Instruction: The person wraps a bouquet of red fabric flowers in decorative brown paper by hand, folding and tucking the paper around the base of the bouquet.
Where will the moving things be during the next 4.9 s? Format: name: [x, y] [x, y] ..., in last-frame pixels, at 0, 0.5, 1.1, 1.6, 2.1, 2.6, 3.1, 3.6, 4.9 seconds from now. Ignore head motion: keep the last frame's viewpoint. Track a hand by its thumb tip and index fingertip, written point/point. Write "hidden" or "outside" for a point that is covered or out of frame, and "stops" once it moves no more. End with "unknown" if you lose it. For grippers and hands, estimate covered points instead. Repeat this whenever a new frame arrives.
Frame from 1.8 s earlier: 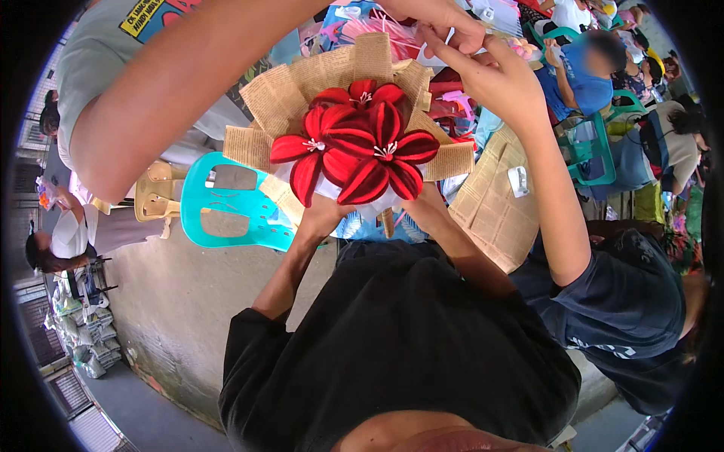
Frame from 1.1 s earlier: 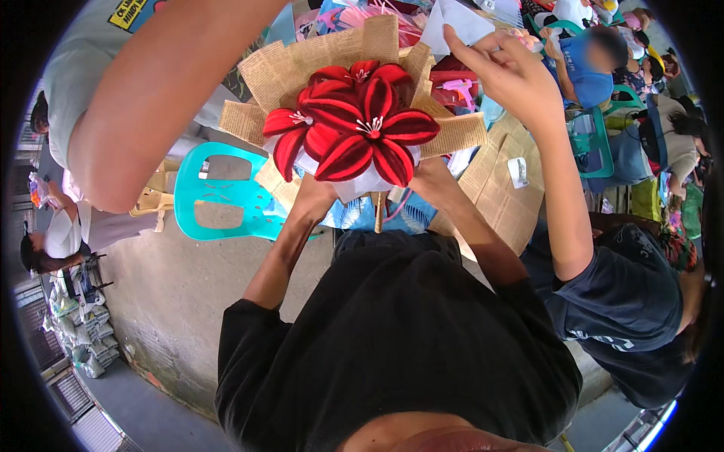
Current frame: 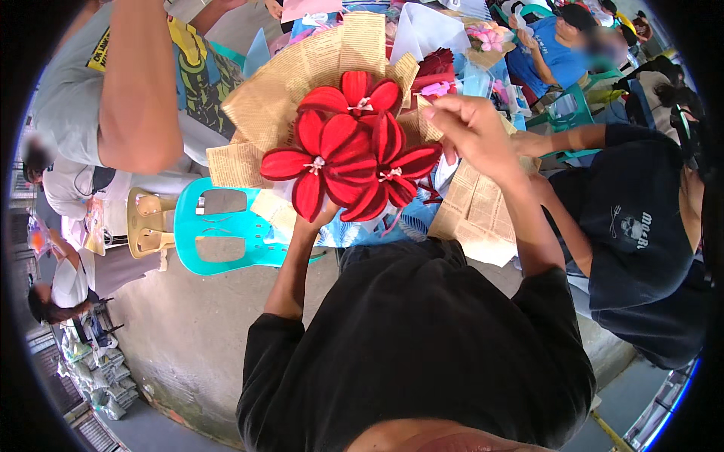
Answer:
red fabric flower bouquet in brown paper: [345, 141] [345, 149] [346, 139] [348, 123] [322, 109] [332, 101] [334, 95] [340, 100] [249, 280]
left hand: [343, 186]/[336, 164] [340, 195]/[336, 178] [342, 186]/[336, 169] [353, 175]/[338, 152] [347, 147]/[338, 126] [357, 136]/[348, 120] [359, 130]/[349, 112] [357, 137]/[353, 122] [282, 287]/[275, 279]
right hand: [429, 118]/[433, 129] [419, 103]/[417, 96] [416, 97]/[424, 96] [412, 113]/[431, 115] [381, 149]/[376, 119] [365, 119]/[368, 94] [363, 105]/[370, 90] [377, 90]/[380, 81] [303, 221]/[310, 204]

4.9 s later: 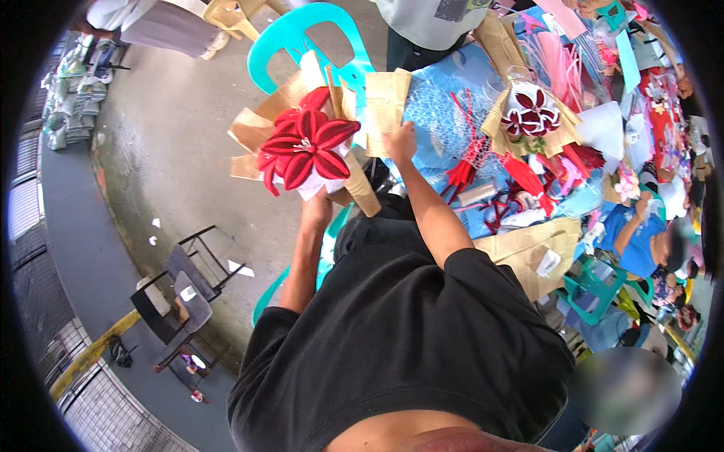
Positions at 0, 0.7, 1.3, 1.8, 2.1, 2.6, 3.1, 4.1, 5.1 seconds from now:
red fabric flower bouquet in brown paper: [305, 141] [442, 129] [513, 157] [531, 175] [546, 177] [539, 214] [516, 228] [540, 235] [539, 222]
folded brown printed paper sheet: [387, 107] [482, 100] [543, 126] [561, 141] hidden hidden hidden hidden hidden
folded brown printed paper sheet: hidden [541, 193] [541, 193] [541, 193] [541, 193] [471, 163] [438, 151] [554, 367] [561, 330]
left hand: [331, 177]/[328, 161] [437, 171]/[438, 160] [491, 188]/[495, 164] [507, 207]/[508, 176] [482, 172]/[485, 162] [408, 131]/[397, 133] [402, 138]/[393, 130] [496, 237]/[499, 223] [506, 220]/[514, 196]
right hand: [388, 132]/[407, 126] [452, 184]/[452, 170] [498, 199]/[499, 180] [506, 208]/[507, 192] [525, 226]/[524, 209] [511, 260]/[510, 246] [496, 250]/[495, 240] [508, 247]/[509, 229] [502, 247]/[522, 232]

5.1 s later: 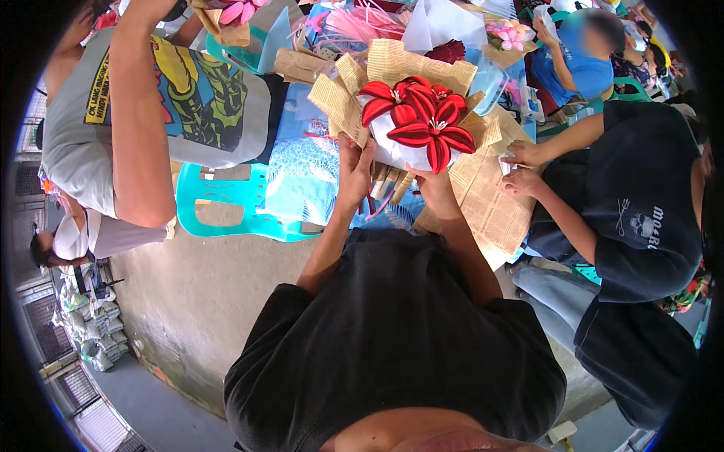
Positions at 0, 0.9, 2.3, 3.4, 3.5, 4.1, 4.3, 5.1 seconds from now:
red fabric flower bouquet in brown paper: [415, 119] [407, 109] [402, 96] [391, 90] [390, 90] [384, 95] [368, 74] [353, 59]
folded brown printed paper sheet: [340, 110] [339, 131] [363, 105] [303, 57] [300, 54] [287, 77] [288, 64] [275, 58]
left hand: [372, 143]/[359, 125] [373, 163]/[367, 148] [395, 143]/[395, 150] [388, 136]/[398, 146] [389, 137]/[400, 148] [376, 136]/[380, 136] [366, 105]/[357, 94] [352, 93]/[330, 86]
right hand: [412, 167]/[419, 141] [421, 155]/[419, 132] [420, 138]/[415, 124] [409, 138]/[416, 111] [408, 138]/[415, 112] [404, 131]/[403, 121] [370, 131]/[379, 121] [354, 91]/[359, 92]

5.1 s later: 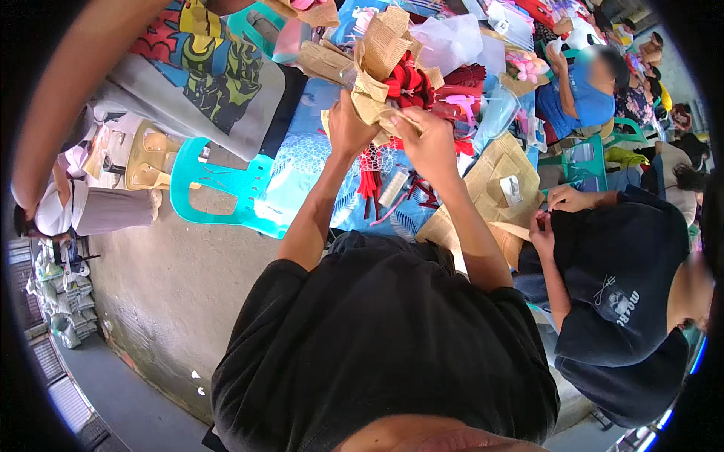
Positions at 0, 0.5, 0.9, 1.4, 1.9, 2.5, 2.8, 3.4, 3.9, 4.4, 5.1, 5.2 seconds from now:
red fabric flower bouquet in brown paper: [396, 81] [396, 72] [406, 82] [407, 70] [394, 79] [435, 91] [434, 86] [431, 69] [441, 74] [464, 125] [458, 140] [455, 129]
left hand: [382, 113]/[361, 101] [386, 103]/[375, 91] [396, 106]/[377, 87] [386, 99]/[377, 86] [374, 105]/[364, 91] [427, 116]/[407, 95] [423, 120]/[400, 97] [423, 111]/[401, 91] [422, 99]/[411, 80] [419, 118]/[433, 97] [425, 127]/[428, 103] [418, 129]/[421, 102]
right hand: [397, 122]/[401, 123] [390, 128]/[387, 118] [385, 139]/[376, 132] [375, 134]/[376, 117] [381, 145]/[377, 134] [419, 140]/[416, 132] [456, 124]/[455, 115] [428, 106]/[432, 92] [441, 72]/[454, 75] [483, 62]/[479, 49] [476, 96]/[474, 92] [488, 68]/[485, 61]

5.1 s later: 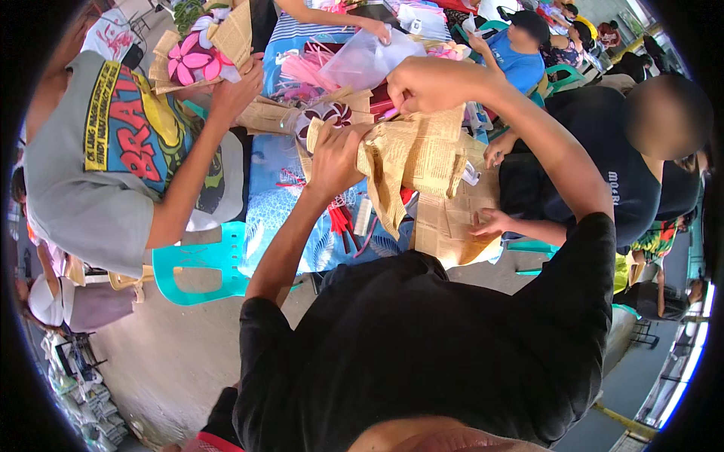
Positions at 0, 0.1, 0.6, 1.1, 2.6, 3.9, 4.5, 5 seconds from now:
red fabric flower bouquet in brown paper: [405, 153] [399, 144] [363, 144] [377, 141] [379, 145] [340, 209] [368, 184] [411, 185]
left hand: [372, 151]/[368, 128] [366, 155]/[361, 130] [352, 186]/[349, 167] [380, 185]/[376, 167] [380, 185]/[379, 182] [372, 242]/[369, 238] [392, 219]/[389, 220] [423, 224]/[415, 216]
right hand: [408, 107]/[405, 104] [409, 79]/[405, 73] [488, 28]/[468, 26] [418, 191]/[412, 169] [439, 94]/[435, 104] [376, 165]/[381, 163] [415, 203]/[405, 184] [441, 218]/[436, 195]

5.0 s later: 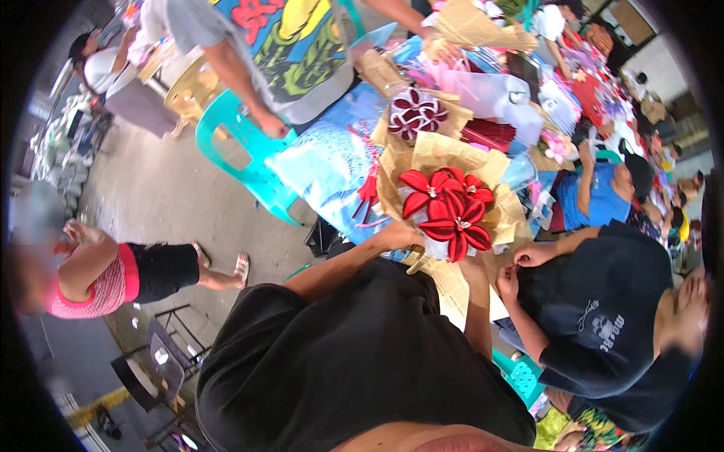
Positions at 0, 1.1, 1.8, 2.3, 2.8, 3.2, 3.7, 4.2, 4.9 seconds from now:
red fabric flower bouquet in brown paper: [446, 203] [446, 175] [447, 163] [445, 155] [435, 167] [447, 184] [442, 178] [440, 174] [424, 154]
left hand: [430, 242]/[428, 232] [431, 220]/[440, 208] [429, 212]/[433, 213] [426, 205]/[427, 204] [420, 216]/[427, 209] [415, 223]/[424, 215] [416, 218]/[424, 208] [413, 214]/[421, 204] [401, 192]/[410, 182]
right hand: [447, 250]/[460, 229] [454, 231]/[453, 228] [435, 207]/[451, 194] [433, 202]/[445, 187] [493, 227]/[495, 213] [509, 174]/[512, 185] [508, 184]/[513, 190] [503, 187]/[502, 184] [479, 125]/[486, 128]

